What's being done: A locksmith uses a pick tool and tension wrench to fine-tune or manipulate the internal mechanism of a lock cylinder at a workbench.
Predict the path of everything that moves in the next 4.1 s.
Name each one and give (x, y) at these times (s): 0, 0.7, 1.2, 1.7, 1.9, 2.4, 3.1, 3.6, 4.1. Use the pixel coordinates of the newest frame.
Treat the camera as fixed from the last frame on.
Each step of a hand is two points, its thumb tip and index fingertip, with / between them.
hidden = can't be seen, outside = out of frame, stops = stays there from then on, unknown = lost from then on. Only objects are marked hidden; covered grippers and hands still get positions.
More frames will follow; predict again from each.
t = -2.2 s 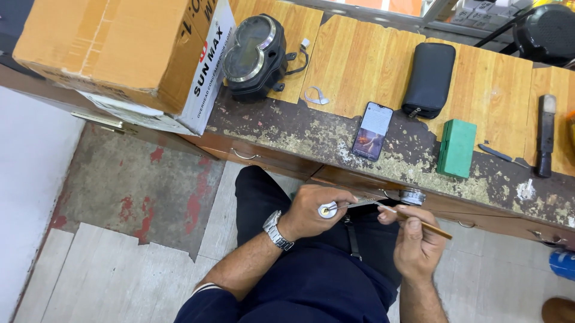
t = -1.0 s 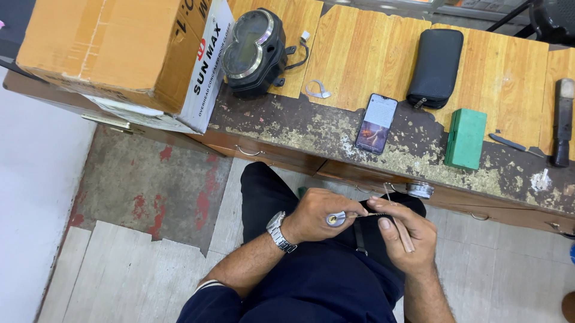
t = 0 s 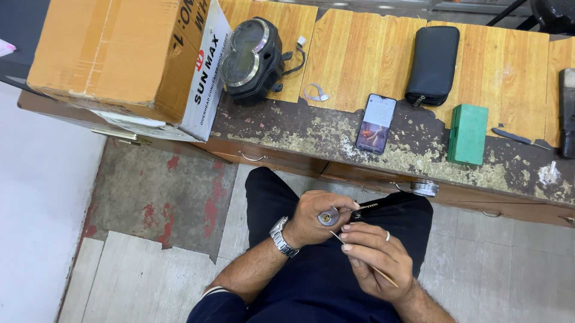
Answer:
brown-handled pick tool: (367, 261) (396, 219) (386, 216) (383, 211) (391, 209) (385, 213) stops
thin metal tension wrench: (361, 207) (353, 213) (354, 221) (352, 217) (356, 217) (352, 221) (349, 212) stops
left hand: (353, 211)/(355, 208) (350, 210)/(360, 207) (353, 216)/(360, 211) (349, 223)/(343, 216) (349, 222)/(333, 221) (348, 227)/(329, 226) (346, 231)/(335, 231) (344, 231)/(334, 230) (342, 228)/(333, 228)
right hand: (350, 253)/(345, 248) (374, 211)/(364, 210) (370, 209)/(367, 229) (367, 204)/(368, 227) (376, 203)/(378, 225) (369, 208)/(372, 229) (368, 203)/(370, 226) stops

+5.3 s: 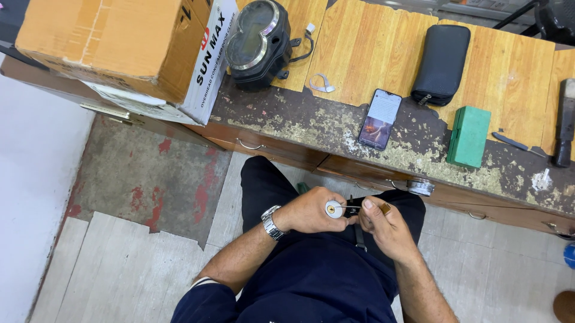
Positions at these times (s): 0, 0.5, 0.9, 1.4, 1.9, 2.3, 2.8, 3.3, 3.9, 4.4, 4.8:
silver lock cylinder: (333, 209) (335, 206) (334, 203) (336, 202) (337, 217) (337, 221) (339, 228) (337, 226) (335, 219) (337, 216) (336, 213)
brown-handled pick tool: (383, 209) (385, 212) (381, 209) (383, 205) (392, 227) (393, 234) (395, 230) (393, 228) (386, 221) stops
thin metal tension wrench: (349, 206) (351, 204) (350, 203) (353, 202) (357, 221) (358, 227) (358, 229) (357, 228) (351, 220) (355, 213) (354, 209)
left hand: (346, 221)/(337, 221) (351, 215)/(334, 215) (353, 212)/(333, 213) (352, 212)/(332, 212) (351, 224)/(340, 219) (352, 226)/(338, 223) (350, 232)/(341, 229) (348, 230)/(339, 229) (347, 229)/(335, 226) (345, 210)/(335, 226) (351, 201)/(333, 222)
right hand: (368, 199)/(370, 225) (369, 201)/(371, 226) (367, 201)/(367, 224) (367, 199)/(373, 219) (373, 212)/(376, 235) (372, 218)/(372, 239) (373, 218)/(375, 239) (371, 216)/(371, 237) (371, 212)/(371, 237) (370, 209)/(374, 235) (369, 207)/(372, 232)

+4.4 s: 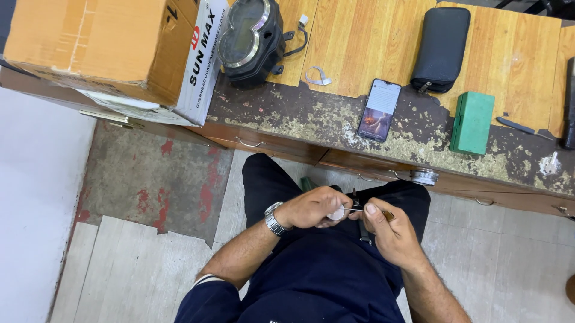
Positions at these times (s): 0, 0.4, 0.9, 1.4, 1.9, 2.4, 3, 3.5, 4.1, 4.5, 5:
silver lock cylinder: (336, 213) (335, 210) (338, 210) (339, 199) (339, 205) (335, 212) (334, 206) (345, 211) (340, 212) (338, 210) (329, 192)
brown-handled pick tool: (386, 215) (385, 211) (389, 212) (390, 212) (389, 215) (410, 209) (396, 207) (404, 207) (395, 209) (397, 210) (374, 194)
thin metal tension wrench: (354, 209) (353, 205) (355, 206) (355, 201) (356, 206) (357, 210) (354, 203) (366, 206) (356, 211) (353, 209) (347, 192)
left hand: (343, 207)/(335, 223) (350, 197)/(333, 218) (352, 198)/(338, 218) (356, 218)/(345, 210) (360, 211)/(368, 205) (354, 211)/(365, 205) (355, 205)/(364, 199) (358, 222)/(356, 208) (351, 218)/(373, 193) (360, 211)/(370, 189) (353, 197)/(355, 167)
right hand: (369, 205)/(375, 230) (368, 202)/(372, 227) (371, 202)/(374, 228) (374, 202)/(378, 225) (372, 206)/(375, 226) (392, 209)/(393, 207) (371, 197)/(367, 196) (379, 196)/(376, 195) (371, 199)/(370, 199) (370, 197)/(369, 194) (359, 190)/(356, 192)

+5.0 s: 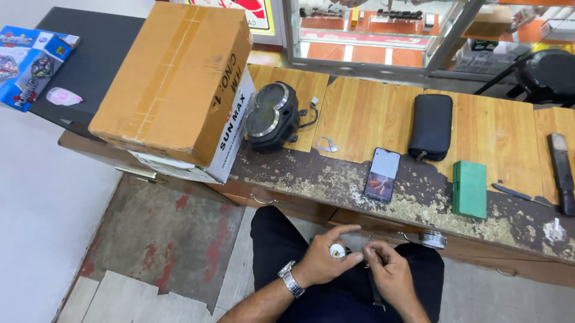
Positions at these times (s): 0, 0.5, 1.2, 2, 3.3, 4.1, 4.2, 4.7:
silver lock cylinder: (337, 251) (333, 261) (330, 258) (324, 261) (323, 265) (332, 260) (330, 259) (329, 270)
brown-handled pick tool: (381, 257) (385, 276) (383, 278) (385, 273) (386, 276) (383, 271) (383, 272) (363, 308)
thin metal tension wrench: (355, 253) (351, 263) (349, 262) (349, 256) (345, 256) (342, 254) (341, 254) (355, 259)
left hand: (360, 257)/(360, 228) (352, 259)/(354, 227) (350, 257)/(350, 223) (343, 259)/(343, 257) (343, 255)/(343, 256) (349, 254)/(350, 251) (347, 254)/(349, 251) (351, 265)/(347, 261)
right hand: (367, 252)/(364, 254) (367, 265)/(366, 265) (365, 267)/(364, 265) (368, 267)/(371, 249) (388, 277)/(367, 264) (377, 272)/(365, 266) (377, 272)/(366, 266) (355, 307)/(347, 300)

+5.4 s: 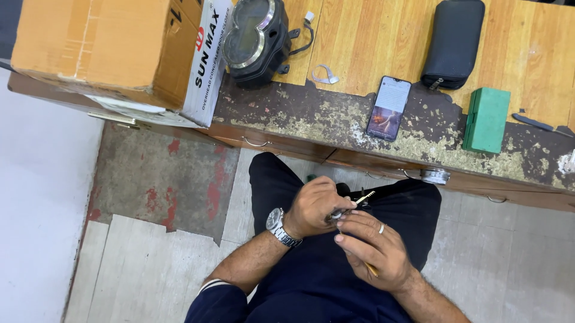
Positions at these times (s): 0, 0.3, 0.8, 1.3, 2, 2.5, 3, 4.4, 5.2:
silver lock cylinder: (335, 215) (336, 213) (341, 214) (341, 208) (341, 203) (340, 200) (340, 202) (340, 196) (340, 193)
brown-handled pick tool: (361, 254) (360, 251) (368, 235) (367, 231) (363, 227) (361, 230) (365, 216) stops
thin metal tension wrench: (360, 199) (358, 198) (362, 202) (355, 199) (355, 193) (355, 189) (355, 191) (354, 184) (352, 181)
left hand: (357, 215)/(351, 205) (355, 209)/(350, 205) (356, 215)/(353, 207) (349, 210)/(354, 200) (354, 207)/(351, 195) (348, 197)/(350, 189) (347, 200)/(348, 192) (346, 196)/(348, 187) (348, 190)/(347, 182)
right hand: (342, 243)/(338, 237) (340, 238)/(337, 233) (350, 231)/(344, 225) (350, 226)/(343, 220) (346, 221)/(342, 215) (342, 220)/(339, 216) (349, 215)/(345, 208) (350, 210)/(346, 205) (350, 207)/(347, 200)

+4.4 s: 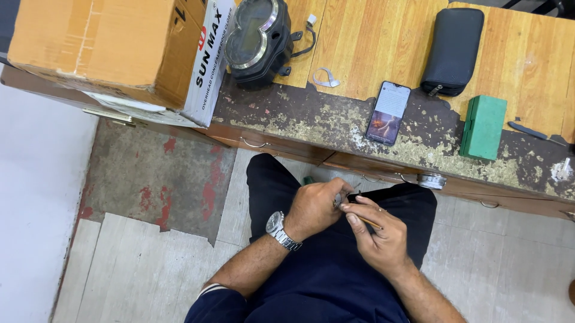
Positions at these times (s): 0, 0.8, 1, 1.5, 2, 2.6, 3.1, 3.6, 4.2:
brown-handled pick tool: (365, 219) (362, 217) (363, 215) (366, 214) (366, 211) (366, 206) (366, 204) (361, 201) (363, 200)
right hand: (350, 214)/(346, 209) (350, 211)/(347, 204) (350, 210)/(347, 203) (350, 207)/(345, 205) (350, 207)/(346, 204) (353, 203)/(346, 201) (354, 202)/(354, 199) (351, 200)/(346, 195) (353, 199)/(344, 194)

